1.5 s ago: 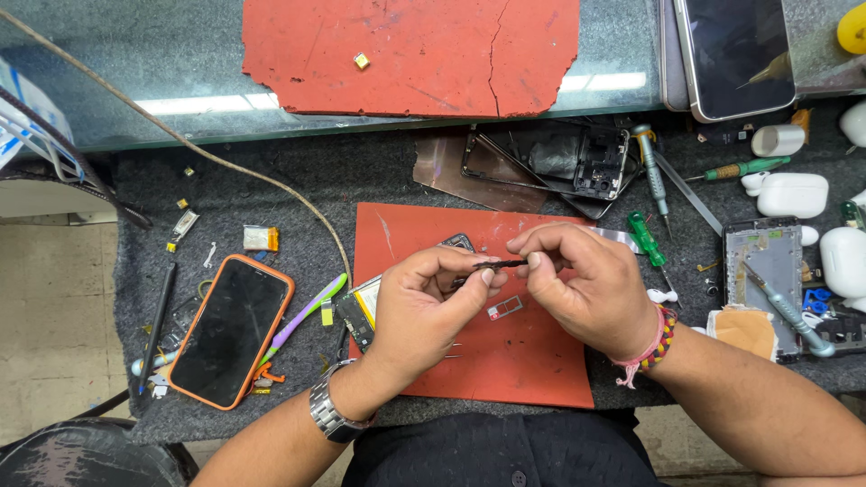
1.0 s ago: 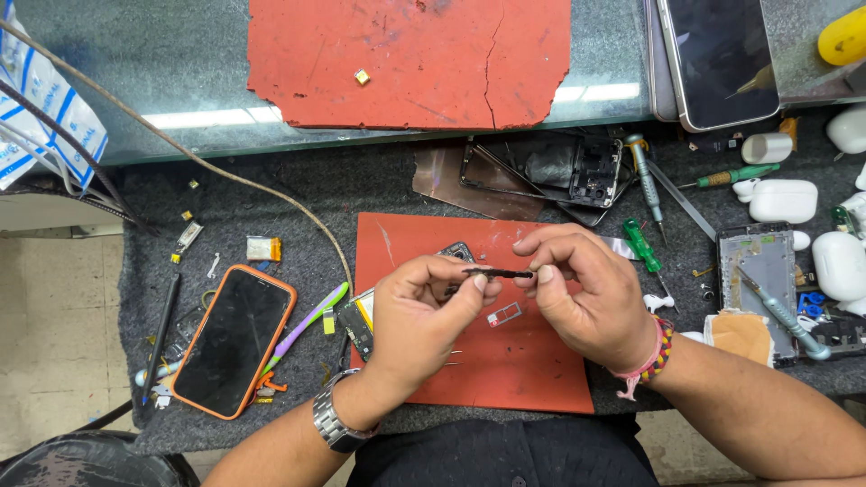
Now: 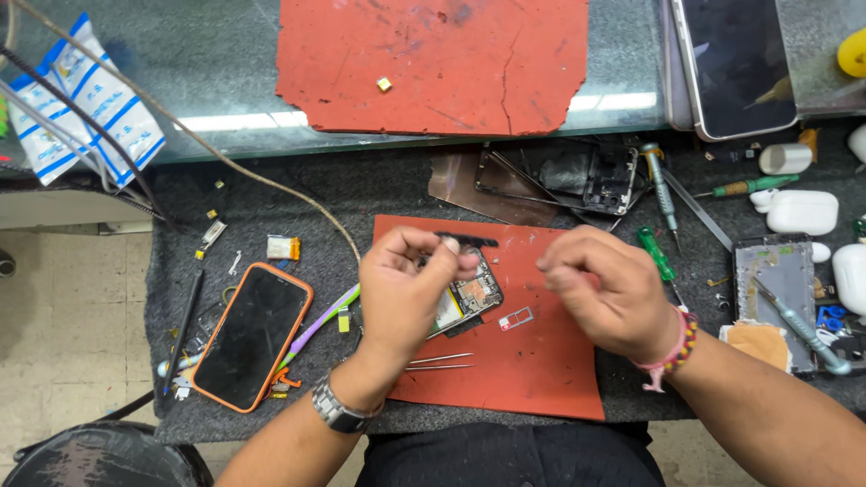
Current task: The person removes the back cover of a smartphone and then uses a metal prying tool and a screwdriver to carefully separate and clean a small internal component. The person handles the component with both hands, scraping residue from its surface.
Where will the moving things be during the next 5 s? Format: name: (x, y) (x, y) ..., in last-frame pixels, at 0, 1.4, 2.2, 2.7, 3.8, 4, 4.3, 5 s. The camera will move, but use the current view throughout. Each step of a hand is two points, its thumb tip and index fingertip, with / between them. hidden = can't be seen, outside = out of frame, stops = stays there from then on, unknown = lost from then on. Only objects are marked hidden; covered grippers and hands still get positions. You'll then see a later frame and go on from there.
small black phone component: (467, 241) (505, 278) (503, 281) (493, 296) (482, 269) (488, 268) (498, 274) (493, 282)
left hand: (448, 244)/(444, 245) (504, 288)/(502, 281) (500, 291)/(497, 283) (510, 294)/(501, 285) (476, 277)/(478, 270) (478, 277)/(480, 269) (490, 287)/(488, 278) (486, 300)/(479, 293)
right hand: (559, 268)/(558, 274) (534, 267)/(540, 259) (577, 247)/(570, 245) (521, 279)/(524, 268) (597, 194)/(599, 188) (577, 221)/(576, 219) (528, 274)/(526, 258) (600, 188)/(602, 179)

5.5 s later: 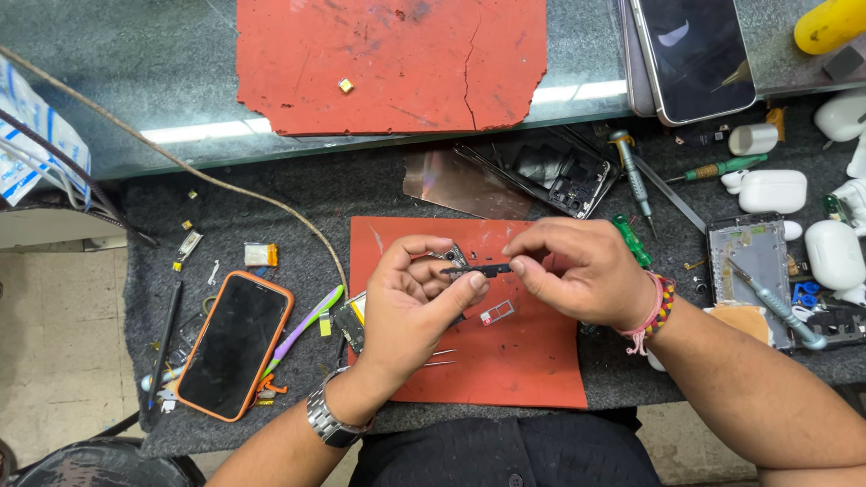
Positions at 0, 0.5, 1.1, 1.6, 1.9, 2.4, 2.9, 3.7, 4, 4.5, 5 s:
small black phone component: (480, 269) (483, 263) (490, 279) (496, 278) (497, 283) (489, 298) (480, 303) (494, 300) (494, 302) (493, 301) (502, 291)
flat metal prying tool: (554, 236) (554, 236) (554, 236) (563, 239) (557, 238) (558, 239) (554, 247) (503, 262) (499, 262) (500, 260) (503, 255)
left hand: (469, 281)/(450, 243) (459, 268)/(466, 252) (481, 281)/(477, 247) (483, 279)/(482, 249) (481, 282)/(478, 258) (480, 294)/(490, 266) (471, 280)/(479, 258) (485, 288)/(492, 250) (486, 288)/(497, 254) (485, 292)/(489, 242) (486, 284)/(492, 254)
right hand: (519, 262)/(517, 253) (513, 286)/(512, 281) (596, 218)/(608, 216) (569, 257)/(577, 236) (563, 252)/(569, 237) (564, 252)/(571, 233) (562, 254)/(581, 244) (524, 262)/(508, 266) (516, 265)/(506, 273) (519, 269)/(501, 266) (526, 266)/(500, 253)

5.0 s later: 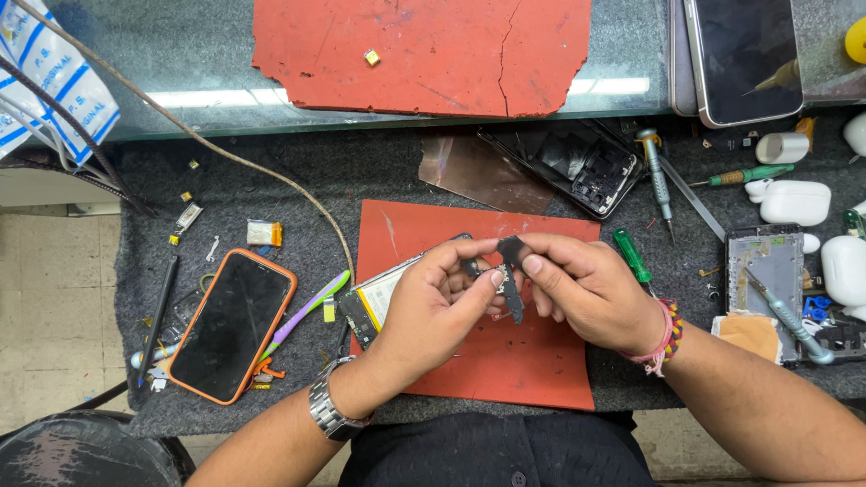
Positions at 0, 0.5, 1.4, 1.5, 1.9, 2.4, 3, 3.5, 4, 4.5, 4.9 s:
small black phone component: (509, 287) (512, 290) (493, 294) (496, 299) (507, 309) (518, 297) (501, 295) (501, 297) (502, 303) (501, 311) (503, 311)
flat metal prying tool: (516, 250) (513, 253) (538, 273) (540, 274) (546, 281) (556, 272) (520, 273) (519, 274) (519, 277) (522, 286) (519, 287)
left hand: (493, 278)/(500, 248) (499, 282)/(500, 269) (505, 296)/(507, 276) (509, 302)/(512, 278) (517, 316)/(530, 289) (503, 290)/(494, 263) (486, 279)/(492, 265) (492, 283)/(490, 269) (492, 290)/(484, 278) (495, 296)/(485, 285) (494, 297)/(487, 285)
right hand: (535, 263)/(507, 248) (530, 269)/(507, 249) (526, 282)/(524, 270) (528, 282)/(527, 268) (536, 286)/(531, 277) (533, 285)/(529, 283) (532, 275)/(523, 291) (530, 281)/(513, 297) (530, 285)/(515, 298) (535, 292)/(515, 307) (530, 296)/(517, 306)

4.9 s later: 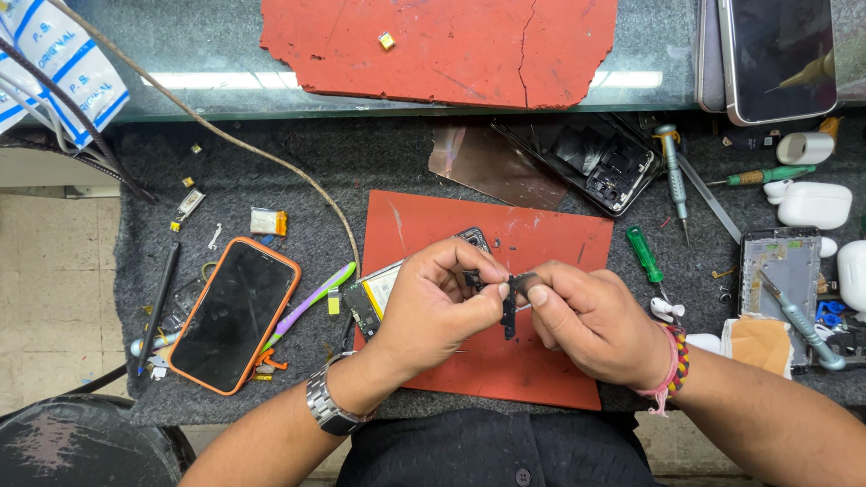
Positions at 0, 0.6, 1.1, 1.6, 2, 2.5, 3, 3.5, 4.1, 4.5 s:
small black phone component: (509, 307) (510, 307) (508, 306) (516, 308) (508, 281) (512, 272) (529, 270) (534, 263) stops
flat metal prying tool: (526, 284) (528, 283) (528, 283) (529, 282) (537, 276) (556, 298) stops
silver-blue screwdriver with yellow band: (675, 179) (675, 179) (675, 179) (675, 179) (675, 179) (675, 179) (665, 175) (709, 251) (601, 290) (590, 305)
left hand: (501, 293)/(494, 281) (503, 297)/(496, 282) (501, 295)/(497, 282) (511, 290)/(505, 278) (496, 267)/(495, 255) (504, 282)/(505, 255) (529, 283)/(521, 259) (534, 276)/(508, 254) (536, 276)/(518, 267) (534, 276)/(515, 275)
right hand: (537, 293)/(523, 303) (540, 293)/(526, 304) (533, 297)/(527, 304) (537, 292)/(533, 302) (531, 281)/(531, 280) (612, 257)/(620, 233) (648, 200)/(674, 176) (643, 229)/(667, 222) (564, 276)/(587, 274) (551, 279)/(576, 283)

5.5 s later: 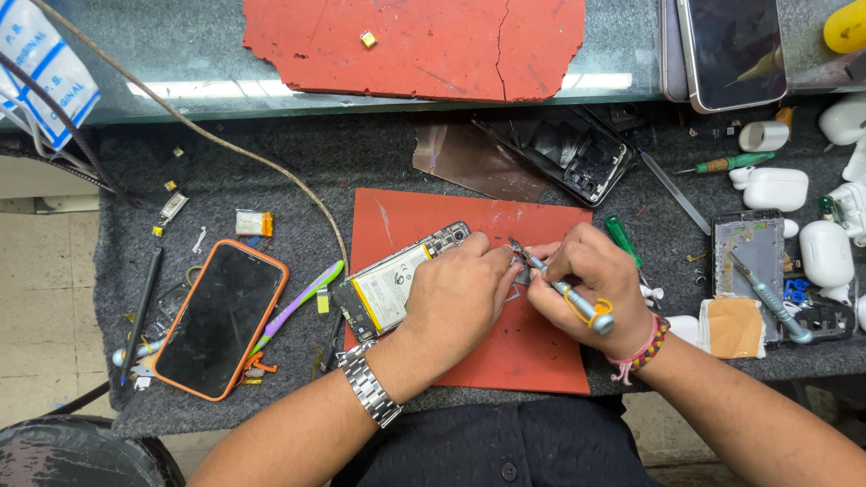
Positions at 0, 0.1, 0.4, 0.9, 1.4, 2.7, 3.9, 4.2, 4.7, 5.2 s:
small black phone component: (518, 254) (518, 254) (520, 253) (517, 252) (519, 255) (508, 267) (522, 285) (520, 284) (521, 280) (506, 278)
silver-blue screwdriver with yellow band: (567, 292) (565, 294) (567, 296) (553, 304) (560, 302) (566, 289) (570, 258) (566, 253) (561, 251) (554, 253)
left hand: (519, 269)/(499, 271) (519, 269)/(500, 270) (519, 269)/(499, 271) (517, 268)/(498, 269) (518, 267)/(500, 267) (504, 280)/(488, 281) (503, 296)/(512, 274) (503, 301)/(516, 279) (526, 306)/(515, 253) (509, 283)/(494, 294)
right hand: (535, 275)/(555, 277) (534, 277)/(554, 280) (534, 278)/(557, 280) (524, 285)/(540, 286) (528, 280)/(549, 282) (528, 269)/(549, 270) (533, 274)/(532, 267) stops

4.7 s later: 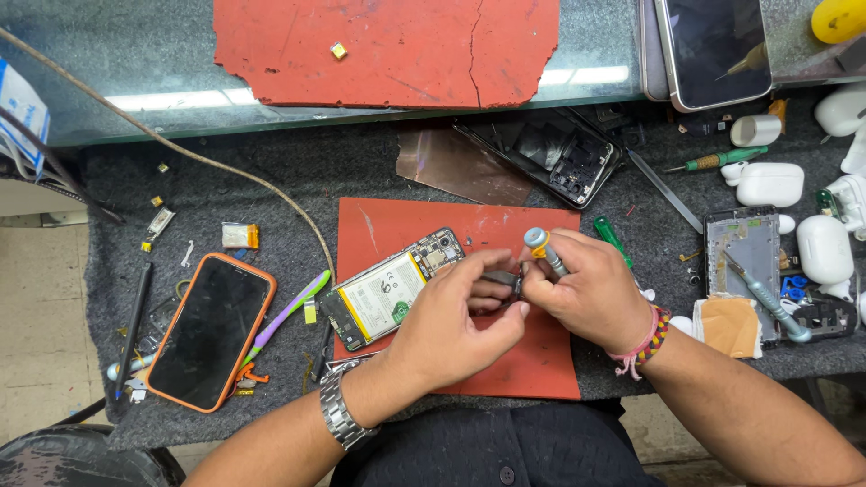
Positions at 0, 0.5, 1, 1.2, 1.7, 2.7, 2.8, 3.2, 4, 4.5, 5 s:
small black phone component: (514, 283) (499, 281) (495, 282) (491, 281) (460, 257) (491, 275) (490, 267) (492, 254) (491, 252) (489, 251) (485, 248)
silver-blue screwdriver with yellow band: (549, 254) (542, 257) (562, 247) (561, 265) (601, 273) (600, 243) (599, 240) (572, 276) (561, 285) (547, 304) (536, 299)
left hand: (519, 310)/(508, 256) (502, 287)/(487, 297) (483, 277)/(488, 296) (476, 268)/(485, 286) (439, 245)/(456, 259) (484, 259)/(494, 272) (482, 263)/(487, 251) (484, 251)/(467, 261) (484, 251)/(474, 234) (481, 250)/(472, 231) (479, 248)/(475, 224)
right hand: (531, 272)/(529, 262) (525, 277)/(529, 267) (541, 268)/(543, 261) (541, 286)/(543, 283) (589, 302)/(589, 307) (592, 233)/(570, 252) (571, 246)/(570, 255) (528, 269)/(538, 262) (519, 275)/(537, 275) (504, 280)/(517, 280) (497, 279)/(509, 275)

